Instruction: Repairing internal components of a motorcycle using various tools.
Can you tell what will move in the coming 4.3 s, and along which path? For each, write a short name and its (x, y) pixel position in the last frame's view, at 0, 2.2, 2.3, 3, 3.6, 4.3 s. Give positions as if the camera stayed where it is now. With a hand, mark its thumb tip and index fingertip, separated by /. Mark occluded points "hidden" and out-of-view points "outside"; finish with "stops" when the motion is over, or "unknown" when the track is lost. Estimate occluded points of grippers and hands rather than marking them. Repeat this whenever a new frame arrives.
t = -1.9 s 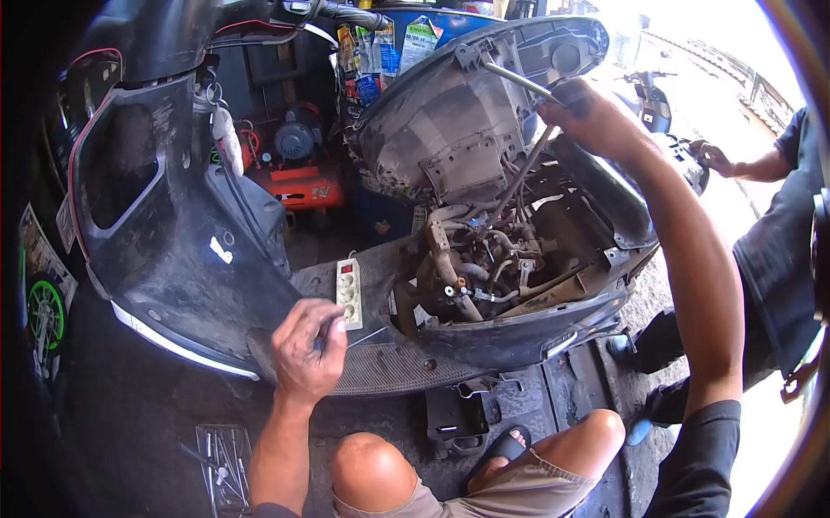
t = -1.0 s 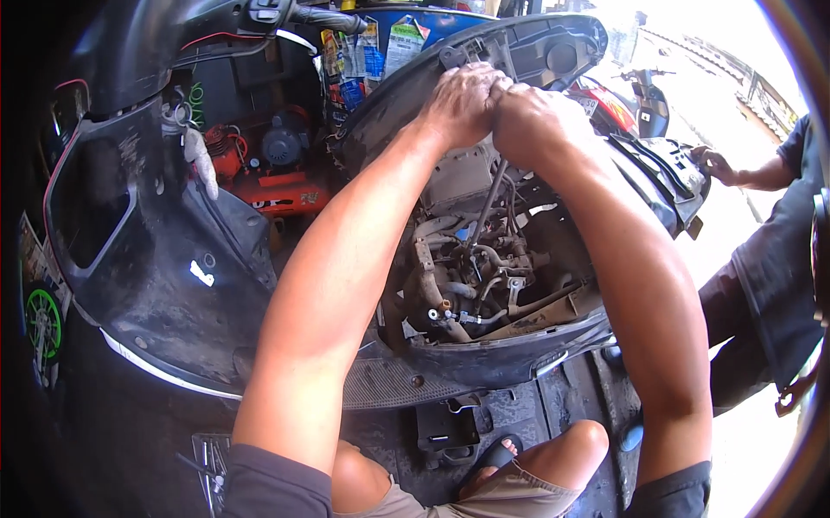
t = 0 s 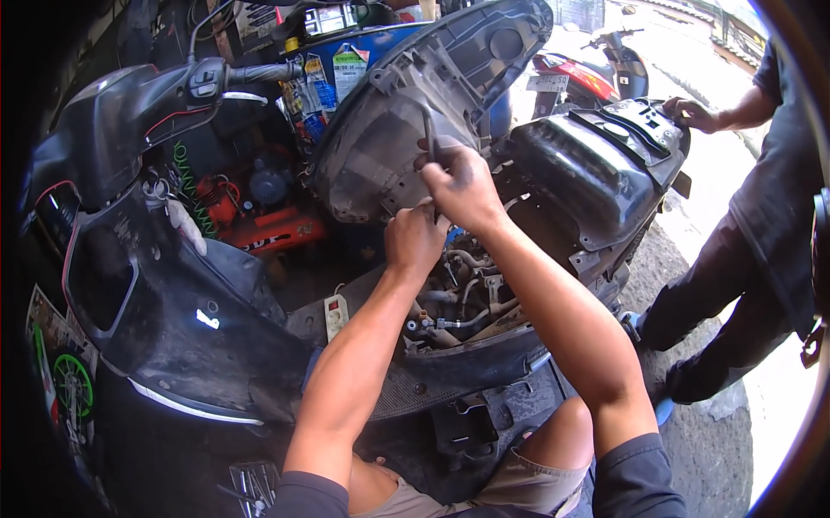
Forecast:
metal T-handle socket wrench: (432, 158) (417, 170) (418, 170) (414, 167) (435, 165) (473, 161)
left hand: (448, 206)/(436, 209) (445, 239)/(443, 231) (444, 237)/(438, 233) (444, 239)/(439, 236) (441, 260)/(435, 251) (428, 242)/(418, 242)
right hand: (427, 160)/(425, 156) (418, 176)/(416, 167) (414, 180)/(415, 167) (414, 185)/(418, 176) (428, 170)/(441, 183) (484, 135)/(471, 152)

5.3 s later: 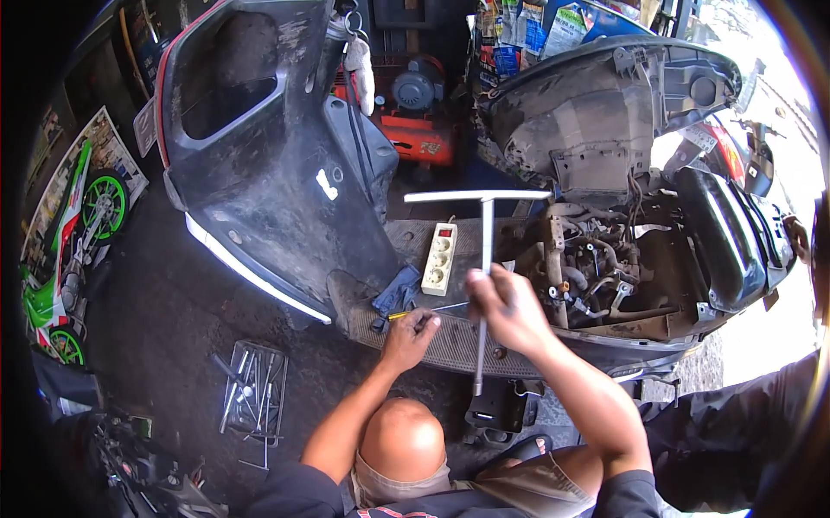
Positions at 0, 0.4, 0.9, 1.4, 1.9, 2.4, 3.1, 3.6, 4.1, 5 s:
metal T-handle socket wrench: (486, 265) (468, 257) (471, 273) (487, 316) stops
left hand: (436, 318)/(433, 316) (399, 366)/(397, 367) (404, 355)/(404, 355) (421, 314)/(421, 314) (570, 270)/(570, 241) (571, 265)/(570, 242) stops
right hand: (475, 271)/(476, 292) (459, 244)/(466, 258) (467, 269)/(470, 270) (550, 332)/(550, 323) (597, 265)/(592, 246) (594, 258)/(586, 248) (591, 260)/(584, 252) (586, 260)/(581, 250) stops

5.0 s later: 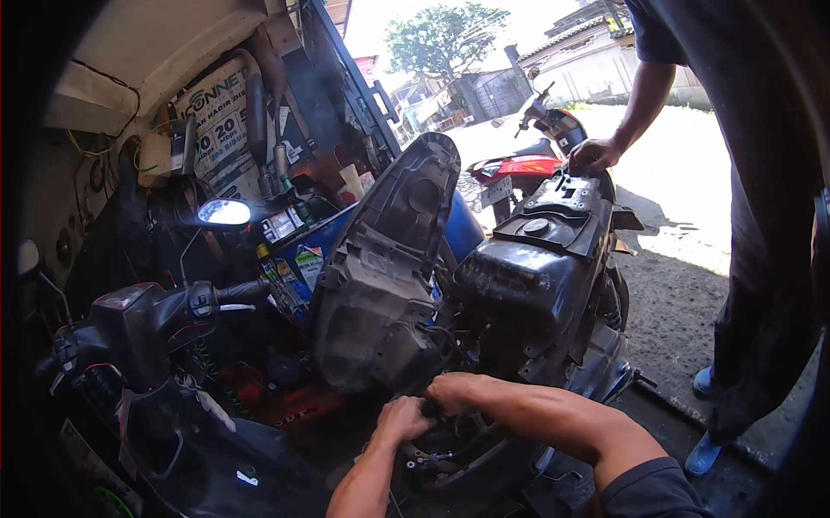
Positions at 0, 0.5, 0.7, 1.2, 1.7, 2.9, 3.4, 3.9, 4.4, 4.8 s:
teal fuel injector with black inlet pipe: hidden hidden hidden hidden (425, 398) (431, 389) (421, 386) (408, 401) (478, 415) (541, 444)
blue electrical connector: hidden hidden (441, 384) (434, 377) hidden (438, 366) hidden hidden hidden hidden
left hand: (438, 421)/(428, 409) (440, 418)/(431, 409) (444, 417)/(434, 410) (440, 414)/(430, 405) (439, 409)/(428, 397) (434, 402)/(427, 388) (419, 390)/(418, 386) (395, 390)/(423, 389) (452, 407)/(495, 403) (493, 427)/(559, 429)
right hand: (447, 413)/(439, 406) (453, 408)/(446, 403) (459, 408)/(454, 402) (451, 399)/(445, 396) (440, 390)/(433, 384) (436, 385)/(446, 376) (435, 378)/(451, 372) (435, 394)/(444, 385) (425, 396)/(437, 387) (432, 400)/(437, 393)

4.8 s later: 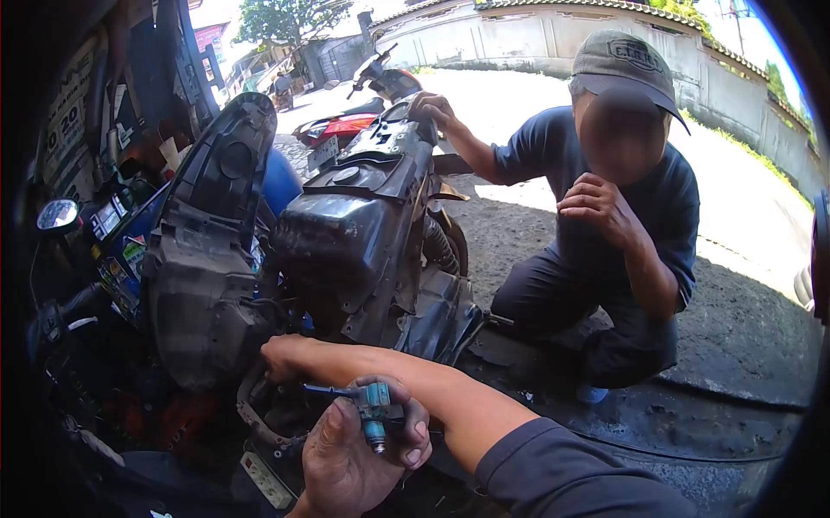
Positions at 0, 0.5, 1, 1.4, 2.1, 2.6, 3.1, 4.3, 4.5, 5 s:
teal fuel injector with black inlet pipe: (372, 409) (302, 511) outside (283, 507) hidden hidden hidden hidden hidden hidden
fuel injector with orange socket and attached hose: (290, 444) (290, 444) (290, 444) (290, 444) (290, 446) (268, 407) (271, 393) (266, 397) (272, 401) (285, 446)
left hand: (309, 398)/(388, 389) (310, 511)/(304, 512) outside (295, 504)/(288, 503) (306, 454)/(278, 444) (279, 418)/(257, 395) (274, 410)/(260, 384) (266, 410)/(254, 384) (269, 419)/(253, 399) (302, 453)/(279, 448)
right hand: (276, 378)/(280, 370) (281, 366)/(280, 355) (280, 364)/(286, 349) (280, 371)/(283, 356) (282, 375)/(284, 364) (282, 376)/(284, 364) (276, 372)/(279, 366) (266, 377)/(261, 371) (275, 373)/(277, 361) (269, 360)/(274, 342)

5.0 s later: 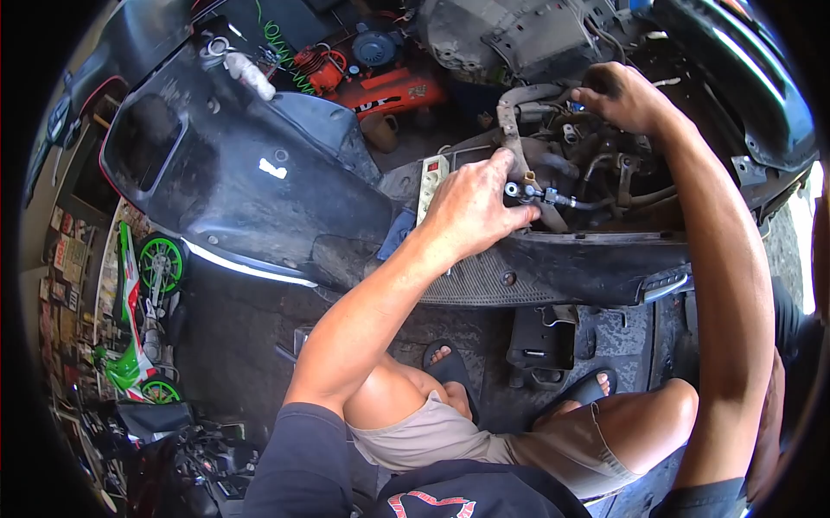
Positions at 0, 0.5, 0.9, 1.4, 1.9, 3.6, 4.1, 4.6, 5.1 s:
teal fuel injector with black inlet pipe: hidden (432, 267) (425, 255) (422, 242) (437, 233) (486, 269) (419, 262) (424, 272) (413, 273)
small dark injector spacer flange: hidden hidden hidden (442, 255) (460, 240) (495, 285) (514, 270) (514, 277) (519, 276)
left hand: (527, 213)/(505, 185) (426, 273)/(427, 251) (415, 247)/(423, 244) (382, 233)/(417, 213) (402, 231)/(428, 208) (465, 267)/(469, 251) (422, 256)/(416, 258) (435, 252)/(421, 243) (507, 266)/(505, 265)
right hand: (577, 95)/(590, 85) (579, 243)/(581, 232) (495, 323)/(499, 312) (421, 300)/(459, 241) (449, 308)/(455, 265) (473, 300)/(497, 267) (497, 286)/(525, 263) (498, 291)/(523, 266) (511, 296)/(529, 262)

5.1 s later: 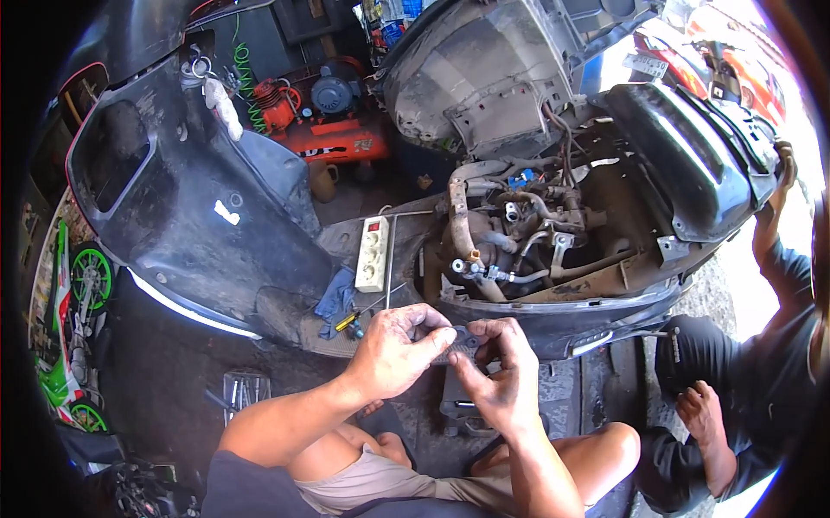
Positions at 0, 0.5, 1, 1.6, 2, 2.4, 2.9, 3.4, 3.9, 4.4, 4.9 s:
fuel injector with orange socket and attached hose: (472, 268) (476, 269) (500, 257) (511, 257) (520, 250) (520, 245) (513, 249) (509, 253) (506, 245) (498, 220) (531, 189)
small dark injector spacer flange: (463, 341) (450, 308) (458, 285) (474, 262) (501, 264) (507, 266) (488, 270) (490, 255) (487, 248) (492, 214) hidden
left hand: (453, 332)/(449, 330) (438, 297)/(440, 302) (446, 276)/(448, 281) (470, 260)/(468, 262) (492, 265)/(486, 271) (509, 264)/(503, 267) (485, 267)/(490, 264) (483, 272)/(500, 233) (484, 262)/(490, 230) (481, 223)/(486, 199) (526, 175)/(523, 175)
right hand: (456, 358)/(472, 329) (486, 295)/(494, 258) (496, 278)/(498, 243) (502, 274)/(507, 237) (510, 264)/(518, 229) (510, 259)/(521, 225) (502, 262)/(513, 229) (499, 271)/(505, 232) (501, 261)/(506, 227) (505, 221)/(500, 214) (528, 189)/(531, 197)

